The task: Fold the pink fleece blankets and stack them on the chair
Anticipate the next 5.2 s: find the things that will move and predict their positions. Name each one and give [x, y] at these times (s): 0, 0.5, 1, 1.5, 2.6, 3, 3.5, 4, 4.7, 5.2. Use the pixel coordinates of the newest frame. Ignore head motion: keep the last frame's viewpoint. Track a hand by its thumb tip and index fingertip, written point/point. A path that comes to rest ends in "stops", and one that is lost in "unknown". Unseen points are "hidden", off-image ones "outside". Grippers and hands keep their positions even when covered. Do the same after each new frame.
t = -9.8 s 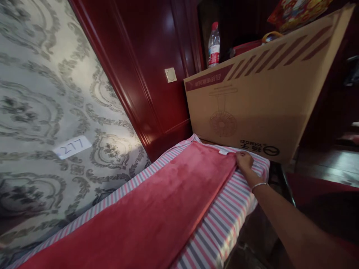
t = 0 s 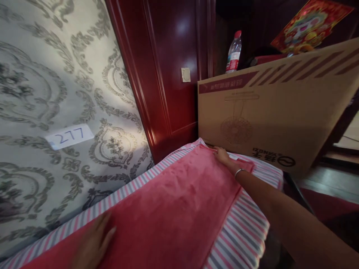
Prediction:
pink fleece blanket: [149, 228] [166, 211] [171, 206] [169, 209] [152, 212] [150, 211] [155, 210] [158, 205] [163, 197] [164, 203]
left hand: [112, 225]/[110, 214] [159, 195]/[157, 184] [158, 198]/[157, 184] [160, 195]/[156, 184] [177, 198]/[175, 187] [217, 209]/[219, 202] [224, 208]/[223, 205] [231, 192]/[230, 190] [219, 184]/[213, 170] [219, 191]/[214, 178]
right hand: [214, 152]/[212, 148] [204, 147]/[205, 147] [205, 147]/[206, 148] [215, 149]/[218, 152] [238, 156]/[235, 155] [239, 158]/[242, 160] [242, 158]/[246, 161] [242, 157]/[242, 158] [236, 157]/[234, 153] [215, 156]/[213, 148]

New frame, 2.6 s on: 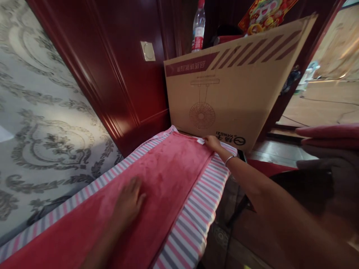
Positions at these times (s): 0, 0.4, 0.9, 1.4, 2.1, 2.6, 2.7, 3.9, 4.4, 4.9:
pink fleece blanket: [115, 213] [112, 213] [118, 211] [122, 204] [127, 196] [130, 200] [130, 199] [137, 198] [135, 201] [128, 207]
left hand: [142, 193]/[141, 182] [181, 195]/[183, 188] [186, 193]/[186, 190] [193, 177]/[194, 175] [184, 172]/[180, 159] [185, 178]/[182, 166] [185, 178]/[182, 166] [161, 178]/[157, 166] [161, 177]/[157, 166] [160, 175]/[156, 165]
right hand: [203, 142]/[201, 141] [204, 144]/[207, 146] [207, 144]/[210, 146] [207, 143]/[207, 143] [201, 144]/[200, 140] [183, 144]/[182, 137] [180, 145]/[179, 139] [175, 135]/[176, 136] [180, 136]/[182, 138] [180, 146]/[180, 141]

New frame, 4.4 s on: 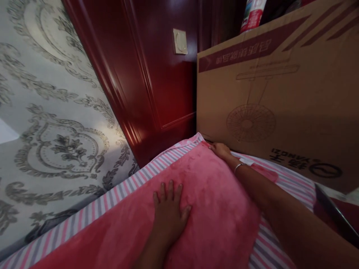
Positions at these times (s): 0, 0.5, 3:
pink fleece blanket: [149, 232] [139, 242] hidden
right hand: [210, 146]/[211, 148] [211, 160]/[210, 152] [232, 236]/[221, 208]

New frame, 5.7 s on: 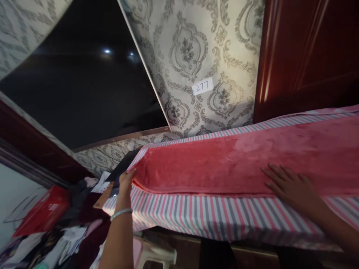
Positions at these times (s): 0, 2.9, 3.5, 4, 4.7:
pink fleece blanket: [252, 164] [277, 159] [272, 162] [278, 160] [270, 160]
left hand: [140, 163]/[136, 163] [235, 194]/[238, 181] [201, 190]/[198, 186] [191, 192]/[191, 192] [175, 187]/[176, 189]
right hand: [270, 183]/[263, 170] [228, 166]/[226, 152] [230, 165]/[225, 150] [236, 175]/[230, 160] [229, 179]/[222, 164]

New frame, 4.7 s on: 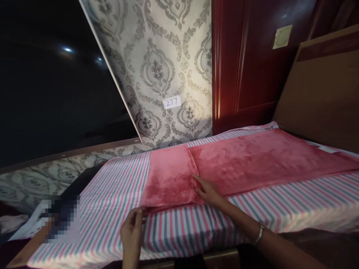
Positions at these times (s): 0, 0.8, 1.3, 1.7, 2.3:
left hand: [143, 208]/[145, 210] [164, 175]/[163, 168] [168, 170]/[165, 164] stops
right hand: [197, 189]/[191, 175] [185, 160]/[185, 150] [187, 154]/[186, 145] [189, 154]/[188, 145] [181, 158]/[183, 151]

